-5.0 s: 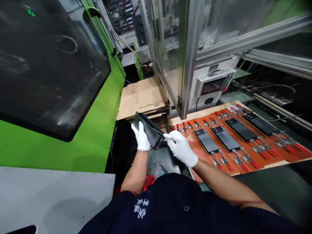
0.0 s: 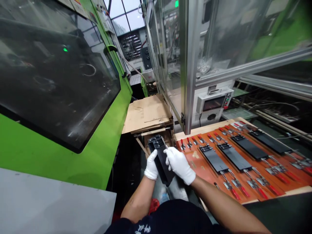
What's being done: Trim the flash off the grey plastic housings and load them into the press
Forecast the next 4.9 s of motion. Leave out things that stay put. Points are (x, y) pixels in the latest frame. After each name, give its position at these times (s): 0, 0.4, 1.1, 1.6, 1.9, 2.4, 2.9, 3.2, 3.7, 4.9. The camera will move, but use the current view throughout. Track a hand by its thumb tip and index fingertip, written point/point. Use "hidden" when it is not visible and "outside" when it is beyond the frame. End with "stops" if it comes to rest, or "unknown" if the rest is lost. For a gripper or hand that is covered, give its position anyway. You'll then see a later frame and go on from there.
grey plastic housing: (161, 161) (155, 151) (153, 146) (150, 145) (151, 145) (150, 145) (154, 147) (157, 148) stops
thin metal scraper: hidden (173, 145) (172, 157) (171, 157) (167, 162) (164, 162) (170, 158) (167, 163) (168, 162) (161, 162)
left hand: (157, 149)/(166, 152) (141, 142)/(154, 138) (138, 137)/(152, 131) (134, 138)/(148, 129) (135, 138)/(148, 130) (134, 138)/(147, 130) (145, 137)/(158, 137) (147, 139)/(160, 139) (147, 139)/(160, 139) (149, 142)/(159, 143)

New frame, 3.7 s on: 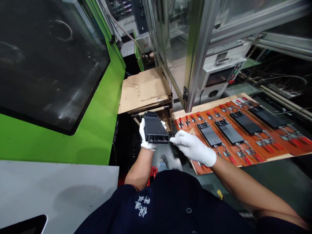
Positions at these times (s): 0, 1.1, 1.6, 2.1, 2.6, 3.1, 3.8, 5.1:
grey plastic housing: (155, 128) (156, 129) (155, 128) (154, 128) (139, 122) (137, 122) (137, 122) (144, 124)
thin metal scraper: (166, 140) (159, 141) (160, 145) (164, 130) (169, 133) (166, 136) (162, 144) (173, 121)
right hand: (177, 141)/(171, 143) (166, 140)/(164, 145) (172, 143)/(167, 145) (175, 133)/(168, 133) (180, 141)/(172, 138) (175, 141)/(170, 143) (169, 149)/(167, 153) (174, 126)/(174, 127)

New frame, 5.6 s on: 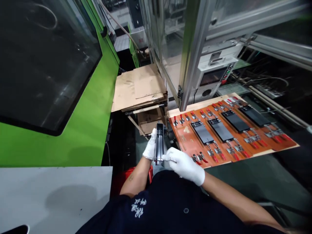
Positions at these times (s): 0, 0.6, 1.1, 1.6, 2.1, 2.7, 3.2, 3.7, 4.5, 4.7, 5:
grey plastic housing: (144, 133) (151, 145) (162, 145) (145, 124) (153, 123) (156, 124) (165, 135) (174, 140) (198, 137) (202, 140) (204, 142)
thin metal scraper: (159, 158) (163, 118) (162, 129) (167, 139) (166, 140) (160, 138) (169, 116) (180, 129) (212, 142) (217, 145) (220, 150)
right hand: (166, 158)/(164, 164) (169, 126)/(166, 123) (163, 133)/(162, 136) (177, 142)/(171, 142) (176, 137)/(171, 140) (171, 136)/(164, 139) (168, 121)/(169, 127) (182, 132)/(179, 136) (204, 144)/(203, 141) (207, 144)/(210, 136) (207, 148)/(213, 140)

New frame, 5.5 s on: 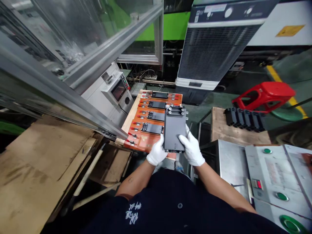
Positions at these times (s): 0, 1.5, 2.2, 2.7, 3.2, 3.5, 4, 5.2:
grey plastic housing: (175, 129) (218, 112) (225, 107) (250, 65) (263, 48) (265, 47) (233, 43) (219, 36)
thin metal scraper: (190, 128) hidden hidden (267, 66) (284, 46) (289, 42) (258, 56) (222, 76)
right hand: (179, 135)/(181, 122) (218, 110)/(219, 113) (223, 106)/(224, 108) (256, 64)/(251, 64) (268, 47)/(261, 52) (270, 47)/(265, 54) (260, 64)/(244, 66) (234, 87)/(223, 79)

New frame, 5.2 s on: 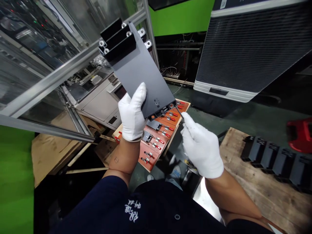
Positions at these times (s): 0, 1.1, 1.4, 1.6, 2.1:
grey plastic housing: (139, 73) (134, 77) (136, 79) (138, 82) (145, 84)
thin metal scraper: (178, 110) (157, 123) (160, 118) (157, 122) (163, 118)
right hand: (186, 129)/(181, 114) (169, 137)/(162, 125) (171, 135)/(164, 122) (169, 136)/(163, 123) (172, 134)/(164, 122)

